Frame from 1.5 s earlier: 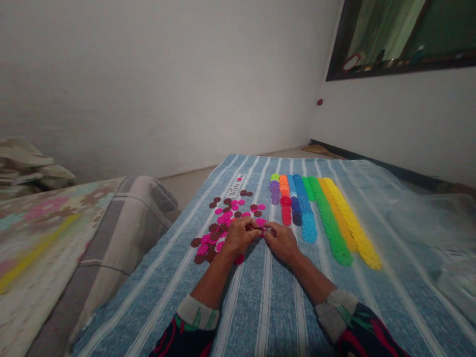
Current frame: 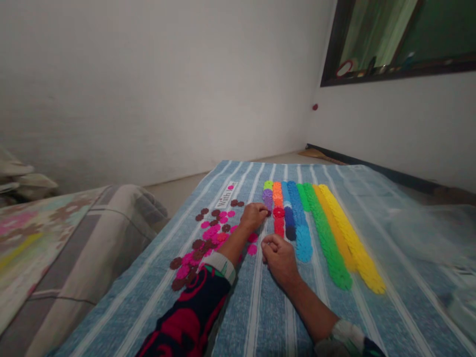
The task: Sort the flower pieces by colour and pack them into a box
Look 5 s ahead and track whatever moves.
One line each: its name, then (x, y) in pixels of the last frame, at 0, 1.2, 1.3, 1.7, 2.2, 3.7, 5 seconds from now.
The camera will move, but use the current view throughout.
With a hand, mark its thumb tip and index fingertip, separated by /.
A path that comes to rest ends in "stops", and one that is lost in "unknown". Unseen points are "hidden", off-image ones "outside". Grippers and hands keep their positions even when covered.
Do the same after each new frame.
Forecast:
brown flower piece: (245, 221) (245, 221) (245, 221) (245, 221) (245, 221) (249, 221) (268, 213)
left hand: (266, 212)/(271, 214) (249, 228)/(247, 229) (248, 229)/(247, 230) (249, 225)/(246, 230) (241, 217)/(241, 224) (251, 222)/(251, 223) (268, 215)/(267, 216)

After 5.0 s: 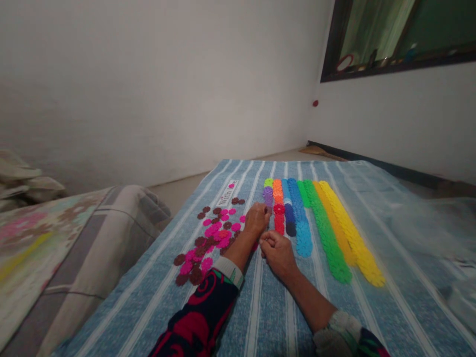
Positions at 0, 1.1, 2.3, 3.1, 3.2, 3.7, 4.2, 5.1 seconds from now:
brown flower piece: (235, 200) hidden (252, 206) (268, 211) stops
brown flower piece: (242, 201) (242, 201) (242, 201) (242, 201) (242, 201) (242, 201) (237, 202) (228, 204)
left hand: (269, 212)/(268, 213) (235, 199)/(233, 202) (251, 210)/(252, 209) (265, 214)/(272, 215) (265, 214)/(271, 215) (268, 214)/(268, 213) (256, 207)/(256, 203) (227, 205)/(229, 204)

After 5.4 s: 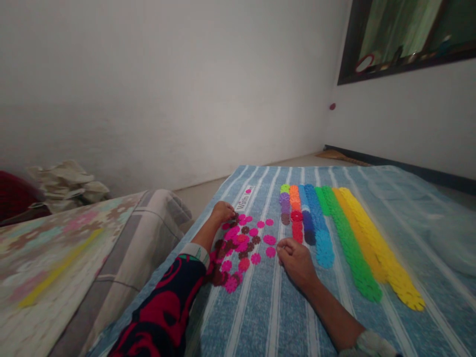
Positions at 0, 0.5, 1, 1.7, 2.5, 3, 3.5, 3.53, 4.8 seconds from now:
brown flower piece: (235, 214) (235, 214) (235, 212) (286, 218) stops
brown flower piece: hidden hidden (236, 216) (287, 220) stops
left hand: (233, 216)/(234, 215) (234, 218)/(233, 218) (233, 215)/(232, 213) (283, 224)/(282, 222) (283, 223)/(282, 219) (282, 224)/(283, 221) (284, 227)/(284, 222) (284, 227)/(285, 222) (232, 220)/(232, 225)

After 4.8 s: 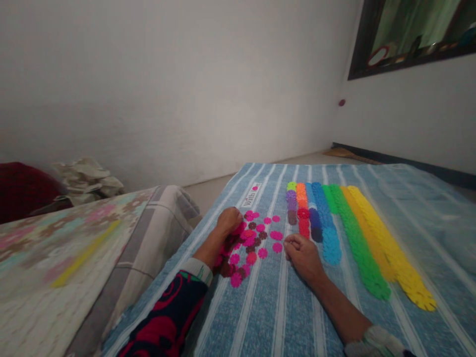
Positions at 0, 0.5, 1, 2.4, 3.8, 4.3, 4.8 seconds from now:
brown flower piece: (229, 213) (229, 213) (228, 216) (291, 216) (293, 219) stops
brown flower piece: (233, 208) (233, 208) (233, 208) (233, 208) (233, 208) (234, 208) (244, 213)
left hand: (239, 215)/(238, 220) (226, 212)/(227, 216) (229, 218)/(227, 217) (288, 222)/(288, 220) (287, 220)/(286, 218) (232, 210)/(234, 209) (243, 217)/(246, 216)

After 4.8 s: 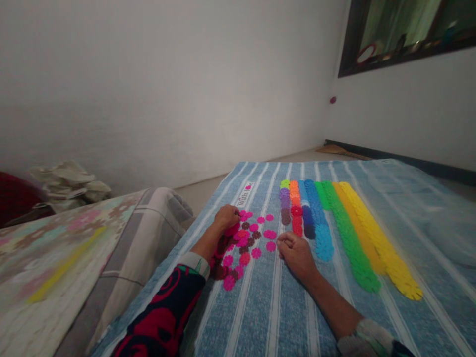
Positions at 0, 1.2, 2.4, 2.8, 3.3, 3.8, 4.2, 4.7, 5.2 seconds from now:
brown flower piece: (237, 214) (250, 220) (272, 237) (274, 237) (283, 220) stops
left hand: (237, 218)/(240, 216) (254, 222)/(248, 224) (276, 243)/(274, 238) (277, 240)/(276, 239) (279, 221)/(284, 221) (282, 220)/(289, 221) (281, 221)/(284, 218) (274, 220)/(276, 220) (243, 221)/(243, 226)

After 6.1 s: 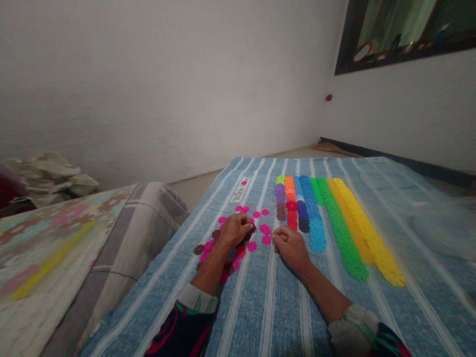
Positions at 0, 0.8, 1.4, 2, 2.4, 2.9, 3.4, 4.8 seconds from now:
brown flower piece: (251, 226) (252, 228) (263, 228) (271, 230) (268, 226) (282, 214) stops
left hand: (251, 225)/(250, 228) (252, 230)/(252, 233) (267, 231)/(261, 229) (272, 234)/(269, 230) (267, 227)/(267, 226) (279, 215)/(282, 215) (278, 215)/(282, 215) (248, 229)/(250, 231)

